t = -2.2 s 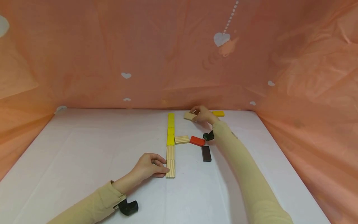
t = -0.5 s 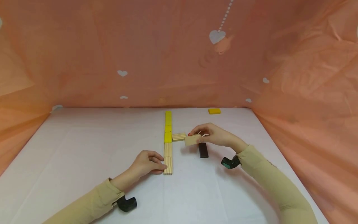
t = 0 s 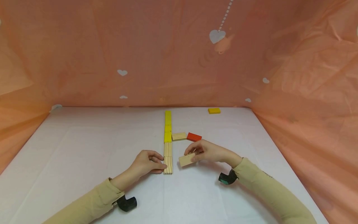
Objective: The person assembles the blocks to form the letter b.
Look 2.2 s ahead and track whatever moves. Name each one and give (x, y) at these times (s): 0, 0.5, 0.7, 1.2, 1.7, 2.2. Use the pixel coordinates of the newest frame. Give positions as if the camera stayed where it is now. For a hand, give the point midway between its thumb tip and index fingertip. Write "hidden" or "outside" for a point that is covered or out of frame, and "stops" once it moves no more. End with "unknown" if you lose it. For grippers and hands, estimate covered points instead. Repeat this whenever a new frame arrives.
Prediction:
plain light wooden block: (187, 160) (182, 166) (182, 167) (181, 168) (181, 168) hidden
right hand: (186, 158) (182, 165) (181, 166) stops

